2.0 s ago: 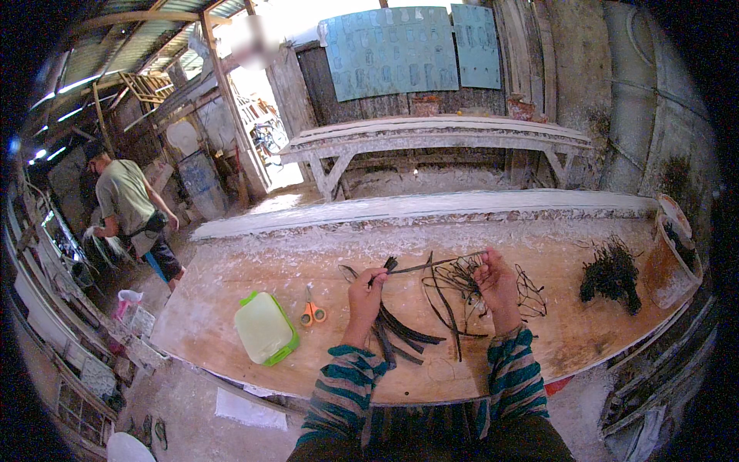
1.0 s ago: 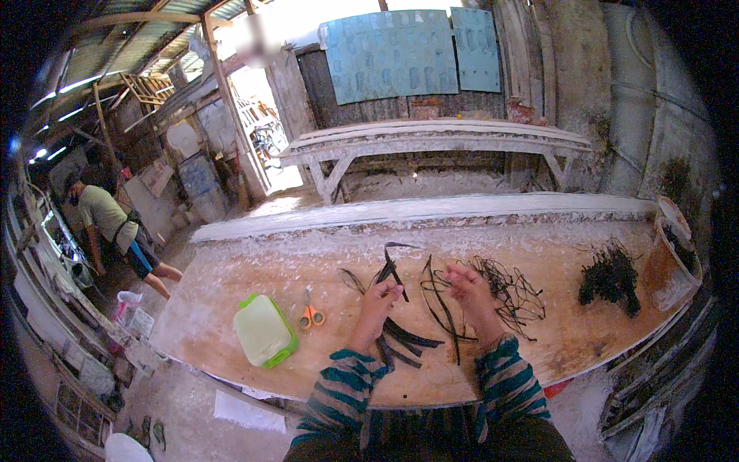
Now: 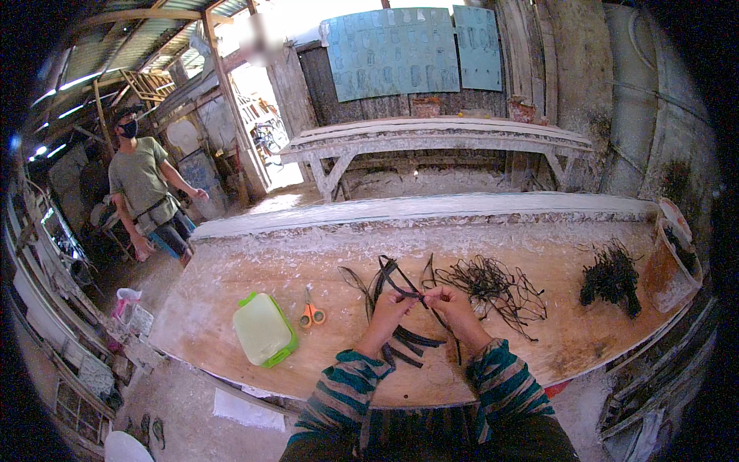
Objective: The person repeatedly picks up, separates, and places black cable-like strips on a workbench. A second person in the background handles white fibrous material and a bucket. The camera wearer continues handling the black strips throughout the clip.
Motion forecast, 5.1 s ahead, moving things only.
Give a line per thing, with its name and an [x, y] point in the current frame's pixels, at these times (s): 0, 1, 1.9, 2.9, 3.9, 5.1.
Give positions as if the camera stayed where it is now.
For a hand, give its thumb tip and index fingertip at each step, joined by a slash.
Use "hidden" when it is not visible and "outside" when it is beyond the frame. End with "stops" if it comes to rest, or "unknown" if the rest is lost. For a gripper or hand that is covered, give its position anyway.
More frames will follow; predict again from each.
black flexible strip: [394, 273] [412, 270] [409, 269] [400, 269] [398, 275] [407, 270]

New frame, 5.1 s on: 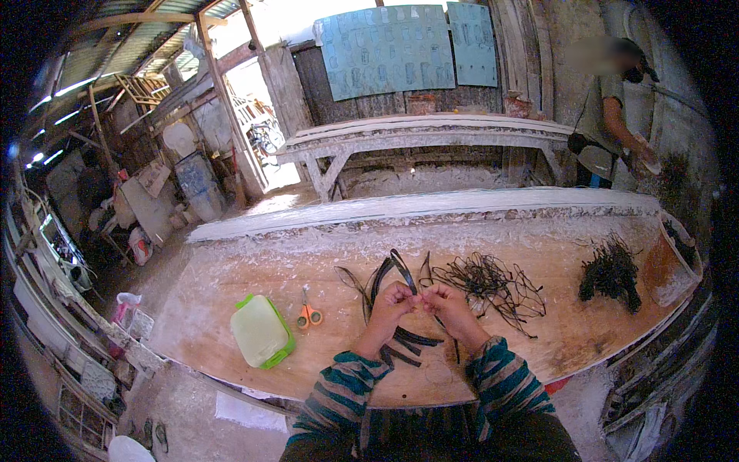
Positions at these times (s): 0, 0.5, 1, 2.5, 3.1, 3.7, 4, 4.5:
black flexible strip: [403, 269] [423, 281] [419, 297] [422, 304] [420, 297] [426, 296] [429, 298] [421, 297]

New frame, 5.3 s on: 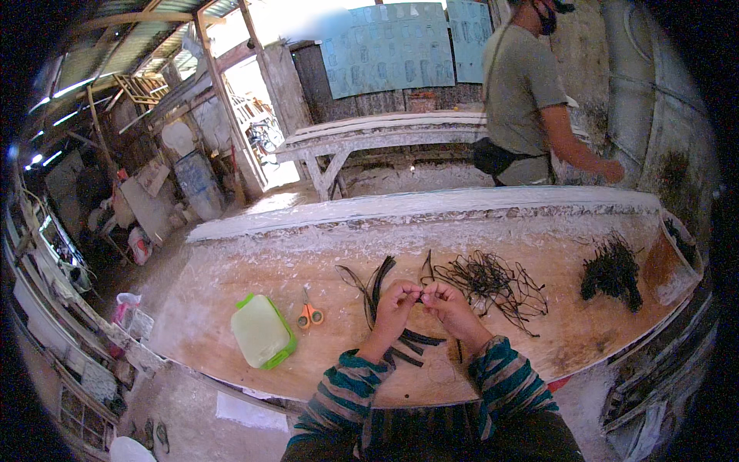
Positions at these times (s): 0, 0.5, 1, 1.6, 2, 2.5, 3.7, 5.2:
black flexible strip: [420, 297] [421, 293] [421, 293] [422, 294] [426, 315] [429, 309] [429, 309] [427, 287]
left hand: [418, 294]/[417, 291] [420, 294]/[418, 288] [420, 295]/[420, 287] [418, 295]/[418, 294] [419, 311]/[419, 310] [420, 298]/[425, 294] [419, 301]/[420, 307] [420, 291]/[417, 296]
right hand: [425, 297]/[424, 295] [425, 294]/[420, 291] [425, 294]/[424, 294] [423, 294]/[422, 292] [431, 306]/[437, 297] [433, 295]/[440, 292] [435, 289]/[437, 289] [438, 283]/[434, 280]

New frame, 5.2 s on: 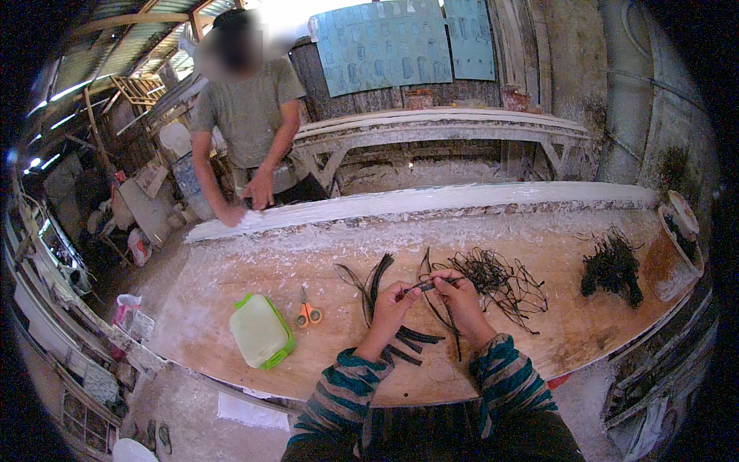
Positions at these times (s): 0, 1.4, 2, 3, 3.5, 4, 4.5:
black flexible strip: [425, 285] [416, 288] [442, 302] [403, 295] [399, 297] [409, 298] [427, 298]
left hand: [418, 289]/[416, 294] [407, 286]/[403, 288] [440, 319]/[431, 320] [394, 282]/[390, 280] [398, 284]/[392, 286] [404, 287]/[401, 289] [426, 301]/[420, 301]
right hand: [437, 281]/[433, 278] [423, 298]/[423, 289] [455, 280]/[447, 267] [418, 305]/[416, 307] [415, 323]/[407, 321] [415, 320]/[419, 316] [437, 287]/[441, 286]

